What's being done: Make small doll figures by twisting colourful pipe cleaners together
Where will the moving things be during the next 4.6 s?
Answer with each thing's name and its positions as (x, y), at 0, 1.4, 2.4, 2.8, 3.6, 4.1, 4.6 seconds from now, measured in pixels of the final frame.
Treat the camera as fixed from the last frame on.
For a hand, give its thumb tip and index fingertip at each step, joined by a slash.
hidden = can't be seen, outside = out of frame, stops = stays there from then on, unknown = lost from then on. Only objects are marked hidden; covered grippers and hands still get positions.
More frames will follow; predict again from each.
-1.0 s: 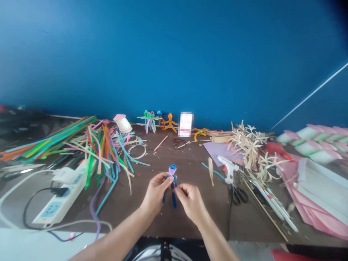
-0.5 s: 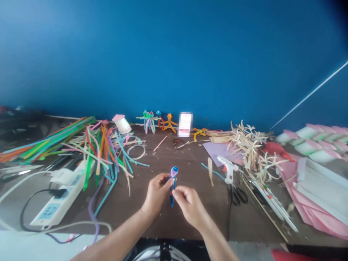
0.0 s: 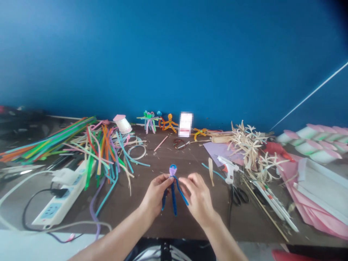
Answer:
right hand: (184, 185)/(179, 180) (177, 182)/(174, 185) (179, 179)/(178, 183) (177, 180)/(178, 187) (181, 181)/(176, 177) (180, 180)/(177, 179) (180, 178)/(179, 185)

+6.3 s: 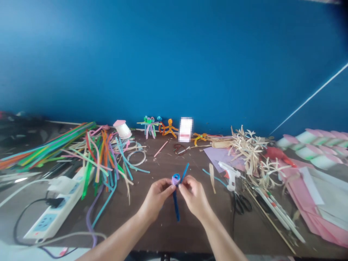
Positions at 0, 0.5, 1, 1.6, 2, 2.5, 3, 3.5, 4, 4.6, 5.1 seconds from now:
blue and purple pipe cleaner doll: (175, 189) (172, 190) (173, 190) (174, 190) (172, 188) (174, 190) (175, 191) (168, 187) (169, 189) (172, 189) (173, 192)
right hand: (181, 184)/(181, 190) (182, 185)/(180, 185) (181, 187)/(178, 187) (178, 187)/(179, 196) (176, 193)/(172, 190) (180, 191)/(177, 189) (181, 187)/(180, 193) (186, 180)/(183, 191) (181, 189)/(177, 192) (185, 190)/(179, 193) (184, 193)/(182, 200)

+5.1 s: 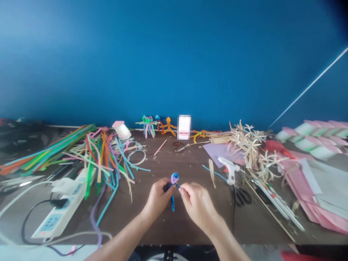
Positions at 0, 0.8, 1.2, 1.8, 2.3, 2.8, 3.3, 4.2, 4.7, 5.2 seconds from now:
right hand: (184, 188)/(182, 195) (177, 189)/(179, 202) (182, 190)/(182, 201) (178, 187)/(178, 200) (176, 202)/(179, 197) (183, 193)/(177, 186) (180, 188)/(178, 190) (187, 184)/(181, 179) (183, 189)/(181, 193) (179, 189)/(178, 197)

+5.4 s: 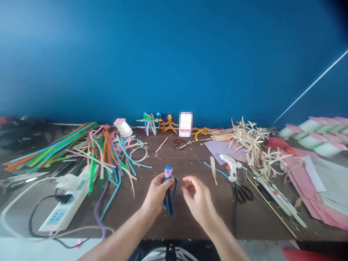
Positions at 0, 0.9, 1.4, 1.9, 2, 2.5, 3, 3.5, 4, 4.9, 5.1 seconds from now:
blue and purple pipe cleaner doll: (169, 184) (172, 185) (169, 175) (175, 175) (175, 177) (174, 177) (175, 176) (177, 178) (180, 168) stops
left hand: (176, 178)/(174, 180) (180, 180)/(177, 178) (175, 168)/(172, 168) (168, 163)/(178, 171) (168, 163)/(177, 173) (172, 164)/(171, 178) (178, 169)/(176, 177) (179, 172)/(179, 179) (180, 162)/(182, 166) (180, 162)/(180, 168) (182, 163)/(180, 169)
right hand: (184, 188)/(181, 182) (183, 178)/(183, 184) (170, 191)/(170, 202) (174, 190)/(175, 200) (173, 192)/(174, 203) (180, 195)/(177, 193) (189, 179)/(191, 170) (189, 180)/(188, 171) (189, 166)/(189, 160) (188, 168)/(185, 165) (188, 168)/(185, 167)

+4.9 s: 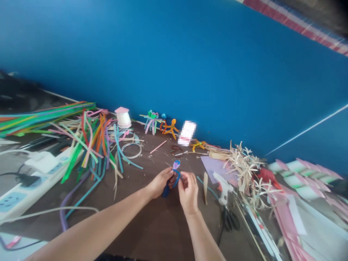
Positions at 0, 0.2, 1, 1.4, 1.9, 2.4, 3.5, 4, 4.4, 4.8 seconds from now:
blue and purple pipe cleaner doll: (173, 176) (173, 176) (170, 172) (170, 172) (171, 174) (168, 170) (169, 171) (171, 174) (168, 172) (169, 172)
right hand: (182, 179)/(180, 175) (182, 179)/(179, 177) (175, 176)/(175, 177) (177, 178)/(175, 178) (179, 174)/(179, 182) (175, 175)/(174, 179) (173, 177)/(171, 186) (182, 177)/(181, 184) (178, 176)/(177, 185) (175, 180)/(173, 189)

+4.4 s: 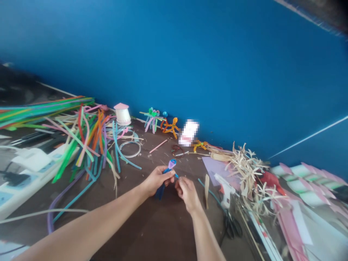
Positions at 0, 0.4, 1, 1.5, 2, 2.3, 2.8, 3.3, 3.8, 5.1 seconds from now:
left hand: (176, 171)/(173, 179) (175, 172)/(172, 179) (177, 172)/(174, 180) (177, 173)/(177, 174) (177, 174)/(175, 177) (179, 180)/(178, 182) (177, 173)/(175, 177) (177, 173)/(175, 175) (180, 180)/(178, 182) (177, 175)/(175, 177)

